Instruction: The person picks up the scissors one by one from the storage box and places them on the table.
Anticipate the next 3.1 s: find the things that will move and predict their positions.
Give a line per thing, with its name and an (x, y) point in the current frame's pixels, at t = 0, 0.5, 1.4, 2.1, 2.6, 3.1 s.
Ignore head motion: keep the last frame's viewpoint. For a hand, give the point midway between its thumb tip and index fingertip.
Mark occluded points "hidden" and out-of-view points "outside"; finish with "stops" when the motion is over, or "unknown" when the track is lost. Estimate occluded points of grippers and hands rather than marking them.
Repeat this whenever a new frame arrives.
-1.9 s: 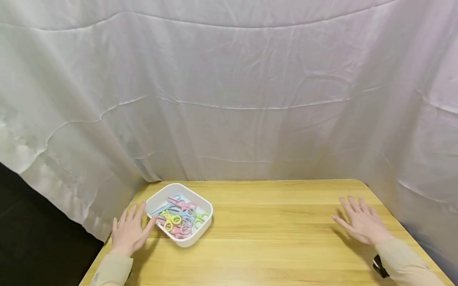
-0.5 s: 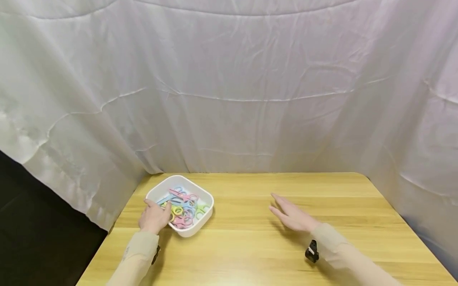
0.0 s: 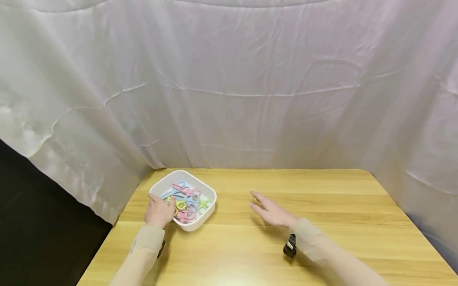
white storage box: (183, 200) (185, 200) (200, 202) (211, 205) (219, 208) (220, 208)
left hand: (162, 196) (164, 195) (179, 194) (190, 194) (199, 194) (200, 193)
right hand: (252, 197) (231, 198) (226, 197) (233, 200) (236, 201) (239, 201)

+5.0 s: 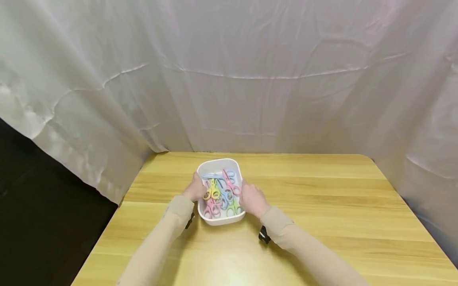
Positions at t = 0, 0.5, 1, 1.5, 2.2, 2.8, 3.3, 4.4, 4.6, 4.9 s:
pink scissors: (230, 184) (230, 184) (230, 184) (230, 184) hidden hidden hidden hidden hidden (234, 200)
right hand: (243, 190) (244, 187) (228, 186) (220, 193) (218, 185) (220, 182) (225, 185) (229, 184) stops

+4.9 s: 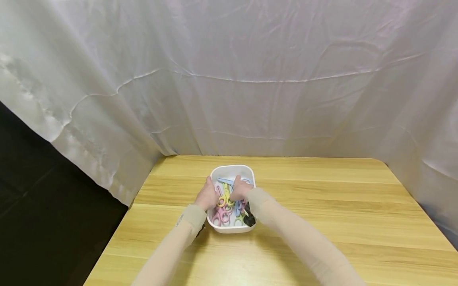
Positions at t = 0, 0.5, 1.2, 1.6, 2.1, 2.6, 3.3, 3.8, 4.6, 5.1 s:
pink scissors: (243, 203) (243, 204) (244, 204) (244, 203) (245, 204) (245, 202) (245, 200) (243, 192) (244, 190) (248, 188)
right hand: (238, 186) (238, 186) (237, 188) (236, 195) (235, 194) (237, 193) (239, 191) (241, 189) (245, 181) (248, 175)

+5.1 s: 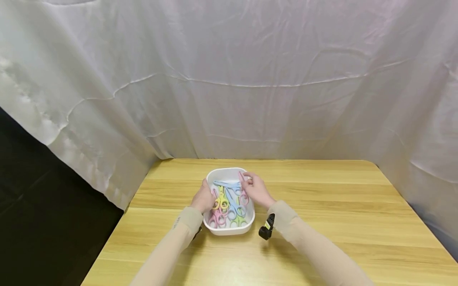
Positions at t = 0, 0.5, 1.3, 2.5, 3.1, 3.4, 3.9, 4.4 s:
pink scissors: (243, 190) (248, 186) (259, 182) (275, 187) stops
right hand: (243, 177) (248, 176) (259, 175) (276, 180) (277, 183) (275, 186) stops

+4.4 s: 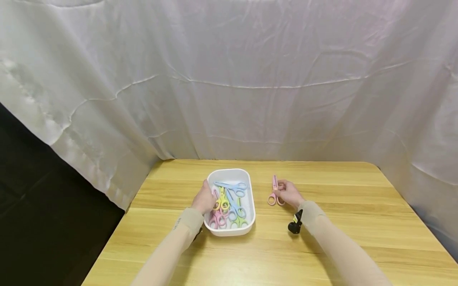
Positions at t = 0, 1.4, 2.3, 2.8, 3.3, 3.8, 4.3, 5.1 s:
right hand: (276, 188) (279, 190) (278, 188) (276, 189) (276, 191) (275, 188) (277, 182) (252, 177)

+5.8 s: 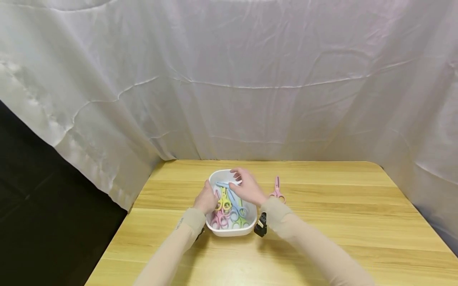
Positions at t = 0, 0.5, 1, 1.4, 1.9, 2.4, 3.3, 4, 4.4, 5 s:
light blue scissors: (229, 186) (229, 186) (229, 186) (229, 186) (229, 186) (229, 186) (220, 186) (222, 191) (223, 194) (225, 195)
right hand: (231, 178) (221, 181) (219, 183) (220, 184) (223, 187) (226, 188) (229, 192) (230, 194) (231, 195) (231, 199)

